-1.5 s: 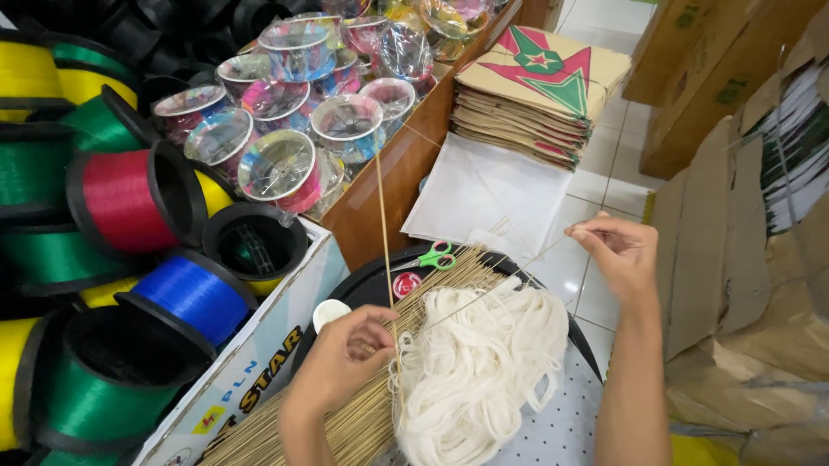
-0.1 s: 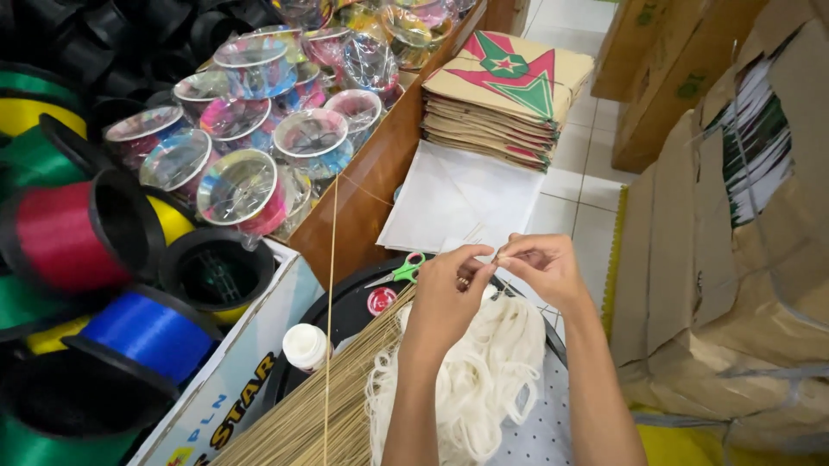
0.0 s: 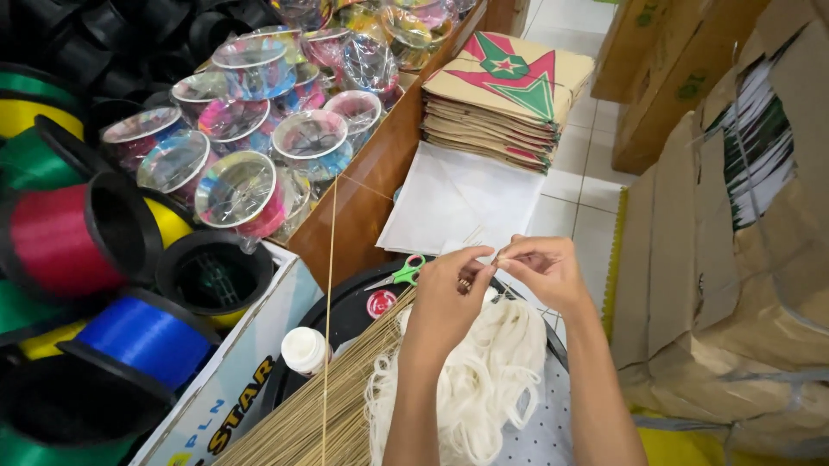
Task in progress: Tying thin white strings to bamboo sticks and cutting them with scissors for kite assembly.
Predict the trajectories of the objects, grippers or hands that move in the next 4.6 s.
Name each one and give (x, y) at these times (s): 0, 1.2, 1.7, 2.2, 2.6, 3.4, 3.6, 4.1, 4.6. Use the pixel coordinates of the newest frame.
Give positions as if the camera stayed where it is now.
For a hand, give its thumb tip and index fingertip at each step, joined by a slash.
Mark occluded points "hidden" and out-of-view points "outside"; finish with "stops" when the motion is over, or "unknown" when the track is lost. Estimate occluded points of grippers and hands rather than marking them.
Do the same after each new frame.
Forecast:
left hand: (493, 269)/(495, 254) (488, 267)/(501, 253) (488, 267)/(502, 257) (491, 269)/(503, 260) (491, 274)/(504, 267) (484, 264)/(494, 255) (490, 269)/(501, 260) (489, 273)/(499, 266) (475, 258)/(484, 250)

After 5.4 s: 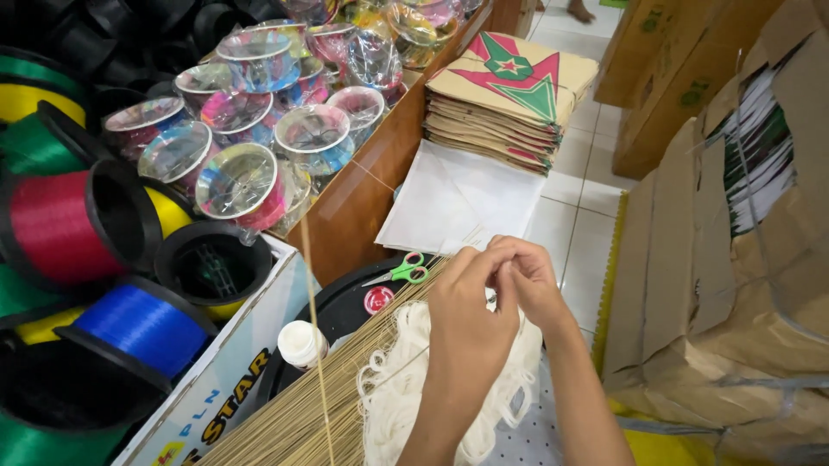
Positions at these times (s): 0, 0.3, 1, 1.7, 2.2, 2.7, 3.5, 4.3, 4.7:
crossed bamboo stick kite frame: (320, 369) (310, 353) (219, 374) (257, 343) (259, 345) (264, 343) (272, 342) stops
thin white string: (412, 205) (397, 196) (341, 226) (347, 223) (345, 232) (352, 226) stops
left hand: (501, 270)/(520, 253) (525, 271)/(532, 269) (421, 257)/(428, 244) (408, 247)/(412, 229) (403, 243)/(407, 229) (420, 251)/(425, 241) (430, 261)/(436, 249) stops
right hand: (497, 262)/(486, 273) (493, 262)/(480, 272) (422, 255)/(419, 259) (430, 267)/(430, 272) (458, 228)/(448, 237) (433, 247)/(435, 237) (439, 248)/(462, 261) (437, 248)/(455, 273) (437, 250)/(452, 275)

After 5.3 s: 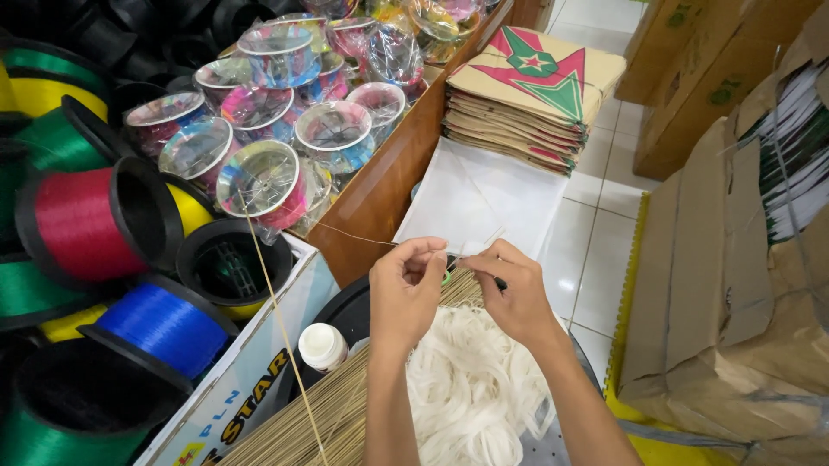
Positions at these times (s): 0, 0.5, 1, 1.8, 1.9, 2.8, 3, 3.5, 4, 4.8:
right hand: (475, 262)/(460, 264) (489, 265)/(473, 236) (467, 259)/(467, 251) (468, 261)/(458, 255) (469, 262)/(461, 256) (471, 245)/(470, 233) (466, 253)/(472, 240) (467, 254)/(485, 230) (461, 259)/(462, 240) (461, 262)/(458, 246)

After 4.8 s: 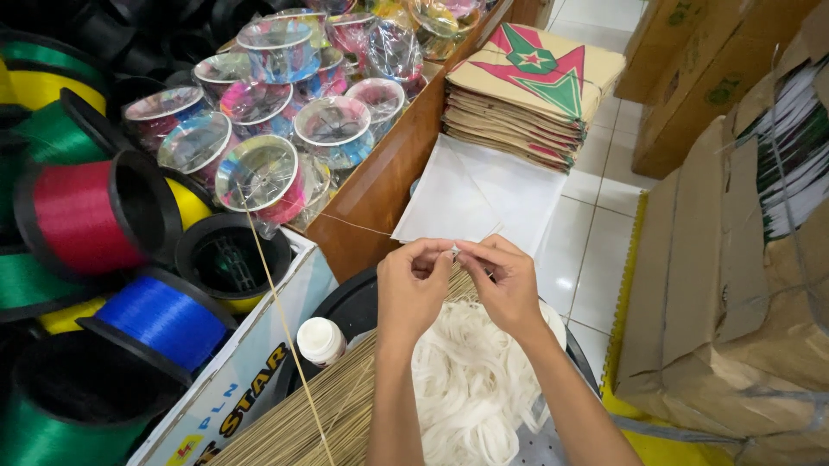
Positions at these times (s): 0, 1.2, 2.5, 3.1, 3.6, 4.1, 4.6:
right hand: (461, 258)/(457, 242) (467, 290)/(466, 296) (515, 253)/(497, 230) (470, 250)/(465, 241) (429, 282)/(419, 273) (435, 274)/(430, 282) (446, 268)/(444, 261)

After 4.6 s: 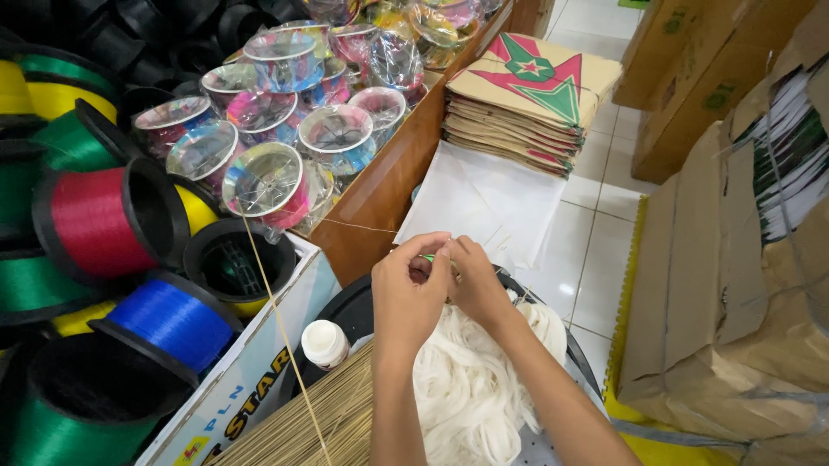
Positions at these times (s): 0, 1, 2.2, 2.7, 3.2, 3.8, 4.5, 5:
green-handled scissors: (431, 260) (507, 263) (475, 263) stops
thin white string: (373, 229) (368, 242) stops
left hand: (445, 253)/(453, 239) (444, 256)/(441, 243) (441, 256)/(423, 256) (438, 256)/(418, 264) (438, 258)/(412, 270) (433, 256)/(410, 276) stops
right hand: (447, 271)/(445, 264) (542, 267)/(489, 278) (509, 253)/(457, 263) (506, 257)/(460, 264) (501, 255)/(460, 282) stops

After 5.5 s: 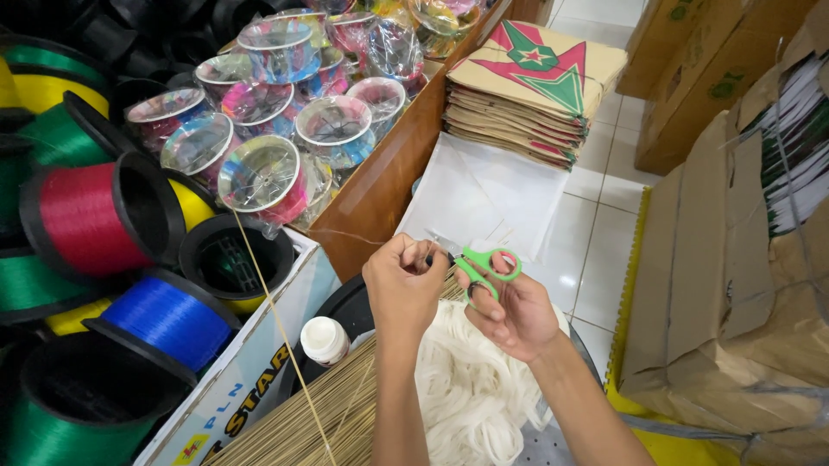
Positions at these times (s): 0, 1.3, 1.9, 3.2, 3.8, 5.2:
green-handled scissors: (470, 261) (468, 280) (473, 287) stops
crossed bamboo stick kite frame: (290, 355) (284, 359) (281, 359) (283, 362) (285, 360) (306, 407)
thin white string: (365, 241) (359, 245) (355, 248) (365, 249) (366, 247) (384, 256)
left hand: (434, 252)/(409, 275) (431, 243)/(429, 255) (429, 236)/(429, 254) (418, 230)/(460, 258) (411, 236)/(459, 250) (489, 323)/(470, 269)
right hand: (501, 251)/(459, 277) (444, 281)/(440, 278) (454, 249)/(437, 255) (652, 198)/(616, 212) (496, 249)/(484, 259) (432, 345)/(413, 333)

